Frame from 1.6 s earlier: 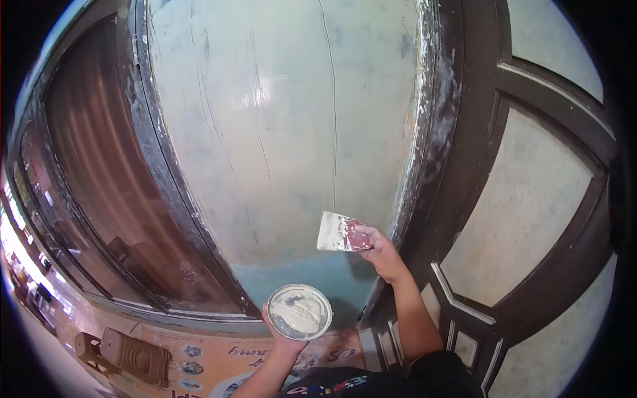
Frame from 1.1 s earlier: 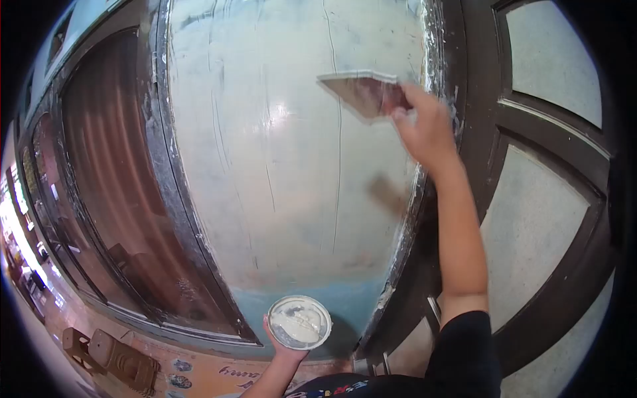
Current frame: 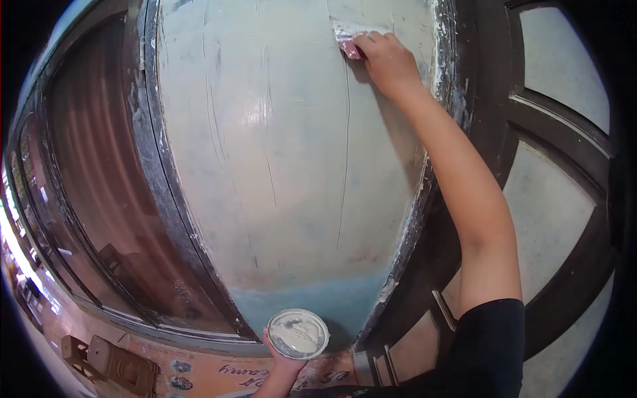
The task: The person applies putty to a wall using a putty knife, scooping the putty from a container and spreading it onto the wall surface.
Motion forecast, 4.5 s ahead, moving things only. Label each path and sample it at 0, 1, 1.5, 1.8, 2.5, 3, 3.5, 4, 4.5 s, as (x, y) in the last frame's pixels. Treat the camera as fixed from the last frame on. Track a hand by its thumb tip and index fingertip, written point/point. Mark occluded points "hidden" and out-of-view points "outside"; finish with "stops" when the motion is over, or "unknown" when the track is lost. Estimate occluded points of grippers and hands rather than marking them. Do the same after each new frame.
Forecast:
red putty scraper: (356, 37) (347, 282) (344, 293) (391, 151) (401, 23) (399, 157) (378, 247) (369, 277) (378, 190)
round putty container: (298, 334) (292, 368) (285, 373) (290, 361) (307, 334) (318, 341) (312, 354) (309, 366) (300, 360)
left hand: (263, 328)/(291, 314) (257, 359)/(288, 348) (246, 366)/(276, 352) (252, 354)/(283, 340) (271, 329)/(298, 314) (284, 332)/(312, 321) (278, 344)/(307, 334) (275, 356)/(306, 346) (263, 353)/(293, 339)
right hand: (369, 53)/(361, 45) (346, 296)/(343, 289) (354, 299)/(349, 289) (409, 174)/(398, 157) (411, 40)/(403, 26) (401, 177)/(398, 162) (379, 262)/(375, 247) (368, 297)/(367, 283) (396, 208)/(390, 192)

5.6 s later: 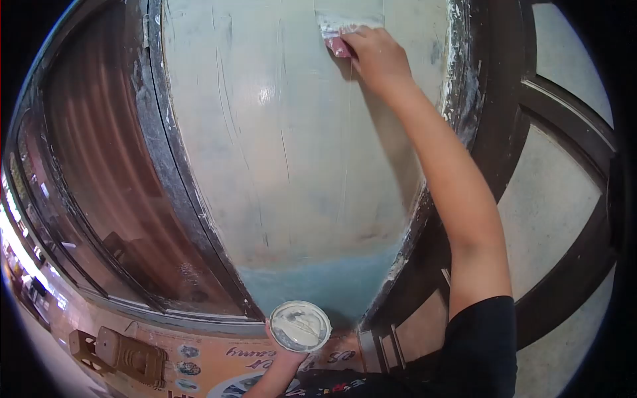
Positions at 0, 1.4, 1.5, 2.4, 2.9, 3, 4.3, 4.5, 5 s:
red putty scraper: (345, 32) (339, 263) (344, 246) outside (392, 116) (391, 134) (380, 232) (379, 208) (354, 99)
round putty container: (300, 326) (297, 337) (301, 334) (317, 311) (317, 330) (317, 334) (324, 321) (324, 307) (298, 300)
left hand: (264, 320)/(292, 305) (261, 331)/(289, 317) (264, 326)/(293, 312) (282, 308)/(308, 291) (283, 322)/(312, 309) (283, 326)/(312, 312) (289, 315)/(317, 300) (288, 303)/(315, 287) (261, 297)/(288, 280)
right hand: (356, 54)/(347, 37) (346, 280)/(342, 267) (353, 263)/(348, 249) (397, 10)/outside (397, 140)/(392, 123) (394, 158)/(389, 140) (385, 239)/(388, 233) (383, 214)/(384, 209) (368, 119)/(365, 102)

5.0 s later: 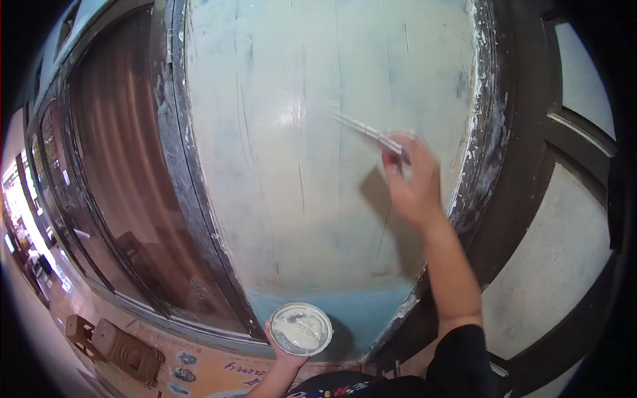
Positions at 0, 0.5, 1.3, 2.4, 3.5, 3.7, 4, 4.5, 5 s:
red putty scraper: (373, 136) (354, 136) (330, 137) (323, 298) outside outside outside (283, 52) (283, 184)
round putty container: (301, 329) (268, 328) (294, 358) (272, 383) (247, 350) (250, 347) (254, 341) (284, 362) (278, 379)
left hand: (264, 323)/(293, 309) (233, 316)/(263, 305) (262, 342)/(296, 338) (236, 371)/(268, 363) (213, 340)/(242, 329) unknown
right hand: (387, 159)/(384, 141) outside (335, 159)/(328, 149) (319, 315)/(317, 309) outside outside outside (301, 73)/(291, 66) (292, 206)/(283, 197)

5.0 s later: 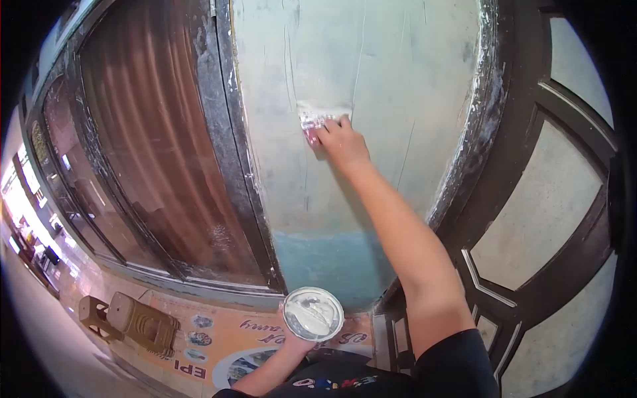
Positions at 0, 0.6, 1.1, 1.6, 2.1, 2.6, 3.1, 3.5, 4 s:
red putty scraper: (321, 120) (328, 216) (328, 238) (320, 232) (265, 4) outside outside (285, 24) (341, 52)
round putty container: (314, 313) (295, 322) (288, 319) (301, 307) (280, 284) (254, 275) (261, 265) (262, 244) (296, 205)
left hand: (279, 304)/(310, 292) (262, 310)/(293, 300) (253, 309)/(285, 298) (268, 293)/(299, 285) (248, 274)/(278, 263) (223, 272)/(249, 256) (230, 258)/(258, 247) (232, 233)/(261, 222) (255, 195)/(289, 178)
right hand: (329, 140)/(322, 132) (330, 229)/(325, 222) (329, 257)/(324, 249) (332, 238)/(328, 229) (295, 15)/(283, 6) outside outside (306, 30)/(300, 14) (364, 48)/(358, 39)

